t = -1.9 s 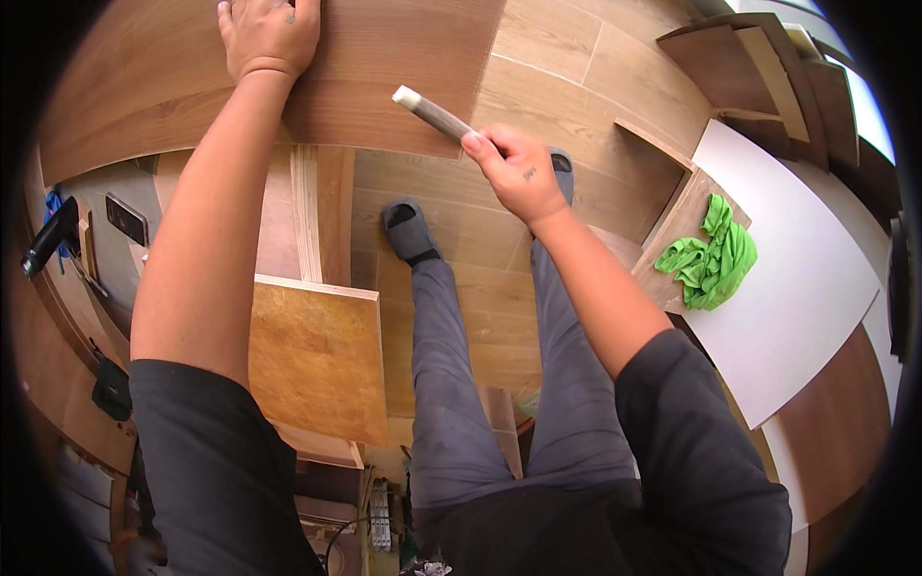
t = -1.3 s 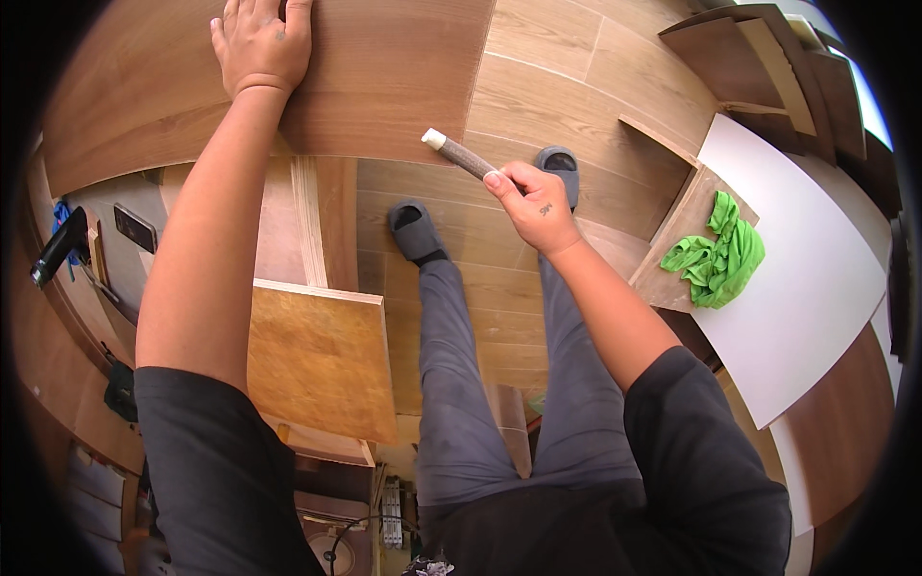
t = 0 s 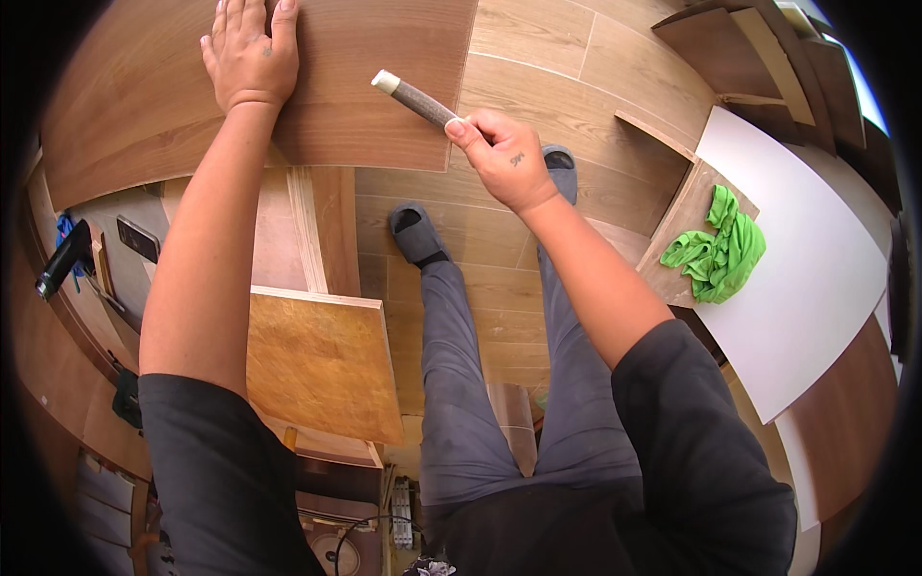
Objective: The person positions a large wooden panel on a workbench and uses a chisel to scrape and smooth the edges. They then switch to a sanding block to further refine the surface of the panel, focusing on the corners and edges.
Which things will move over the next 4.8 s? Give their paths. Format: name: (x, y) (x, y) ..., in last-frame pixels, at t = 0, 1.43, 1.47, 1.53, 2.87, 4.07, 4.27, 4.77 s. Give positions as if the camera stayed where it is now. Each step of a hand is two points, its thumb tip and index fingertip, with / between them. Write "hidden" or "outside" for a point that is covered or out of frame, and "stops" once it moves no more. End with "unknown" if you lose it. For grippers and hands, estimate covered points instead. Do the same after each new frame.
long flat chisel with black handle: (458, 128) (584, 244) (584, 244) (584, 245) (528, 316) (536, 305) (396, 275) (284, 225)
right hand: (455, 136)/(464, 155) (575, 218)/(574, 215) (576, 218)/(575, 216) (577, 219)/(574, 217) (515, 289)/(512, 294) (562, 356)/(572, 359) (466, 307)/(453, 278) (337, 243)/(313, 205)

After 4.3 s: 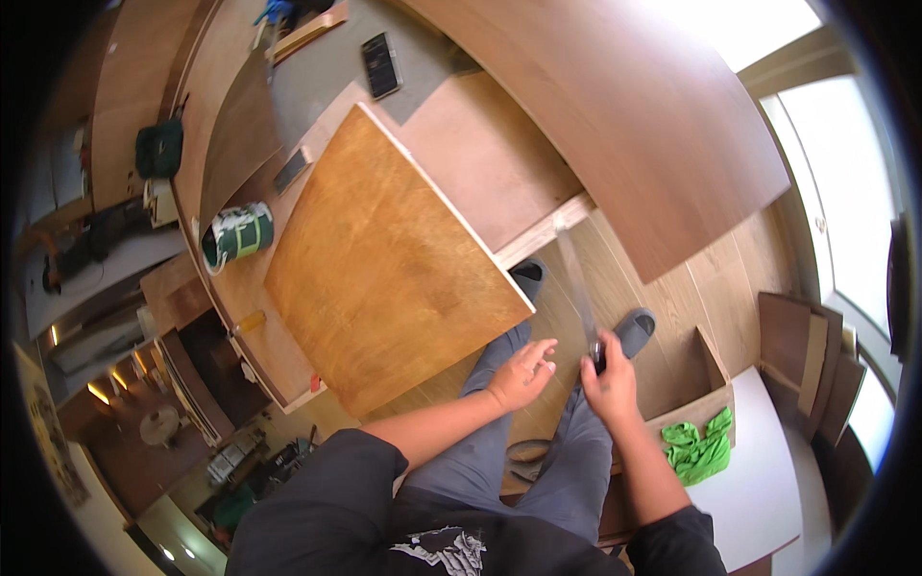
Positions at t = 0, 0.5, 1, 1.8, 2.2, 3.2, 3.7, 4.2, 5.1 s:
long flat chisel with black handle: (583, 305) (537, 205) (528, 223) stops
dark gray sanding block: hidden hidden hidden hidden hidden (582, 278) (588, 275) (591, 243) (584, 344)
left hand: (551, 367)/(553, 341) (560, 388)/(563, 362) (572, 352)/(578, 344) (601, 313)/(615, 320) (550, 150)/(528, 127) (566, 293)/(571, 287) (574, 331)/(580, 323) (542, 364)/(548, 346) (569, 334)/(581, 330)
right hand: (589, 358)/(599, 336) (547, 250)/(557, 215) (571, 292)/(590, 265) (612, 374)/(619, 364) (613, 383)/(626, 367) (582, 286)/(569, 301) (594, 294)/(597, 310) (599, 262)/(602, 269) (608, 358)/(613, 336)

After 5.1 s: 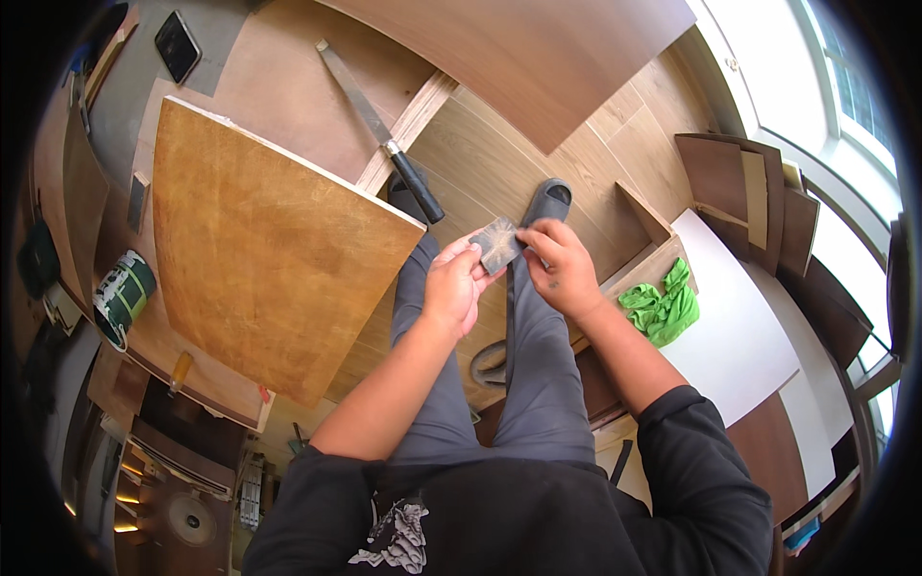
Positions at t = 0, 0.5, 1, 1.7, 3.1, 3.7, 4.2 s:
dark gray sanding block: (497, 245) (508, 243) (531, 226) (645, 66) (557, 150) (583, 112) hidden
left hand: (475, 241)/(488, 229) (494, 251)/(499, 240) (513, 227)/(519, 214) outside unknown
right hand: (532, 251)/(528, 226) (517, 287)/(512, 250) (552, 234)/(534, 219) (634, 85)/(648, 64) (549, 173)/(559, 144) (574, 103)/(590, 97) (650, 44)/(628, 58)

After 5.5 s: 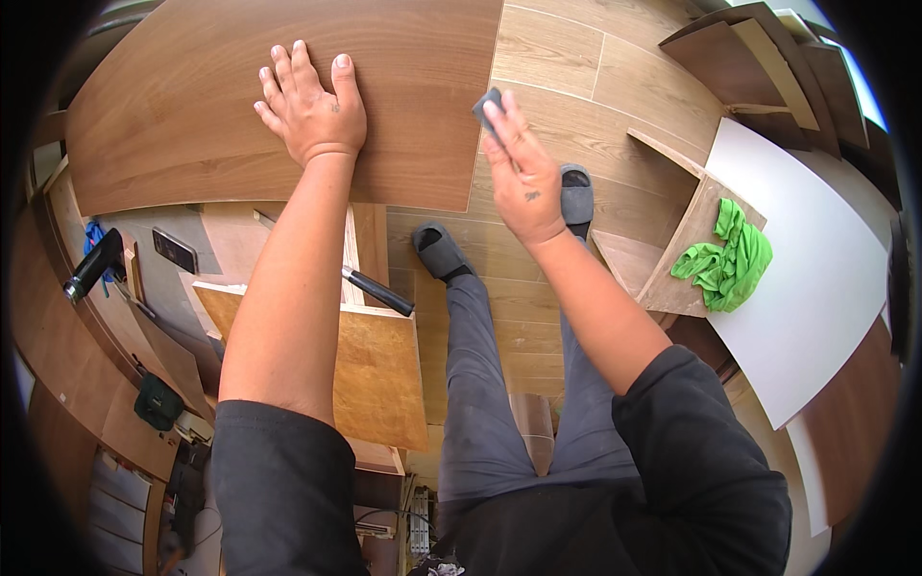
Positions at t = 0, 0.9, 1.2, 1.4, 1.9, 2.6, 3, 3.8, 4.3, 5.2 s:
dark gray sanding block: (488, 111) (489, 66) (477, 177) (512, 104) (498, 65) (493, 79) (487, 65) outside outside (491, 51)
right hand: (488, 140)/(490, 106) (468, 105)/(469, 67) (469, 200)/(464, 170) (495, 140)/(494, 105) (502, 97)/(484, 66) (487, 112)/(490, 66) (472, 98)/(487, 50) outside (514, 26)/outside (476, 82)/(488, 38)

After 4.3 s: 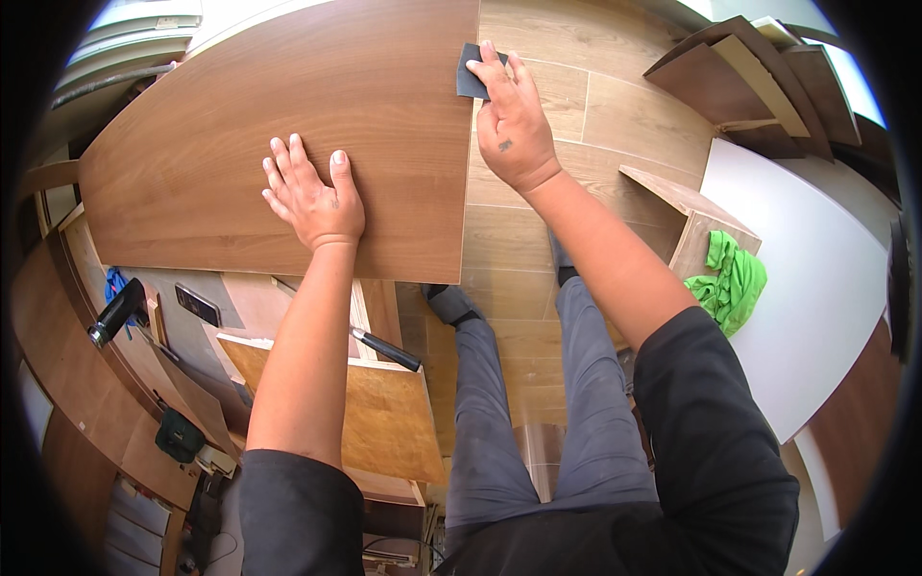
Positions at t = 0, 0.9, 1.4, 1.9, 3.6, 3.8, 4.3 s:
dark gray sanding block: (480, 72) (469, 132) (465, 93) (468, 22) hidden hidden (478, 245)
right hand: (490, 101)/(474, 67) (458, 164)/(466, 119) (455, 121)/(465, 75) (462, 49)/(470, 12) (511, 4)/outside (508, 30)/outside (468, 275)/(458, 238)

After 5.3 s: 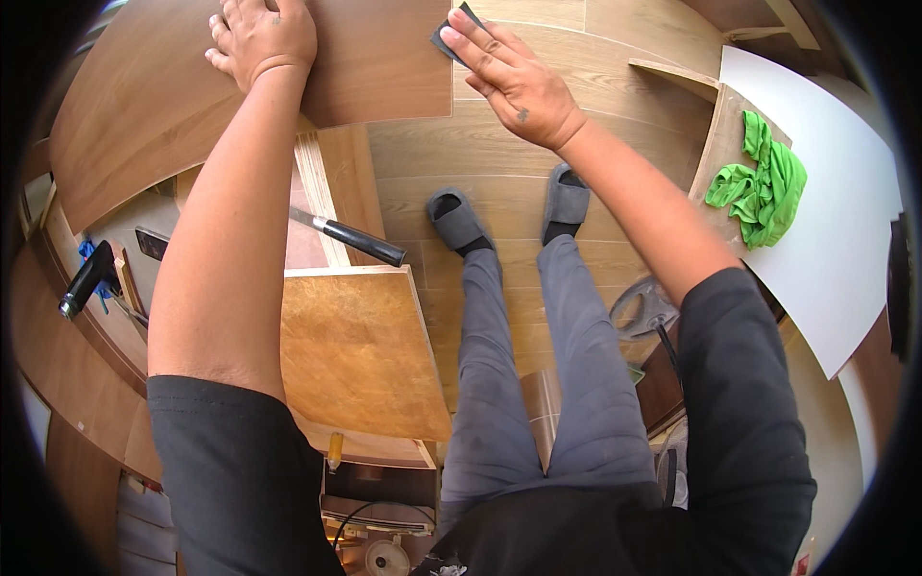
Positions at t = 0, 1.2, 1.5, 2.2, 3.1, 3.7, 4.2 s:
dark gray sanding block: (458, 35) (448, 67) (445, 50) (442, 95) (447, 77) (440, 21) outside
right hand: (469, 74)/(444, 34) (472, 96)/(428, 81) (474, 80)/(425, 63) (476, 94)/(425, 89) (486, 65)/(425, 53) outside (498, 17)/outside

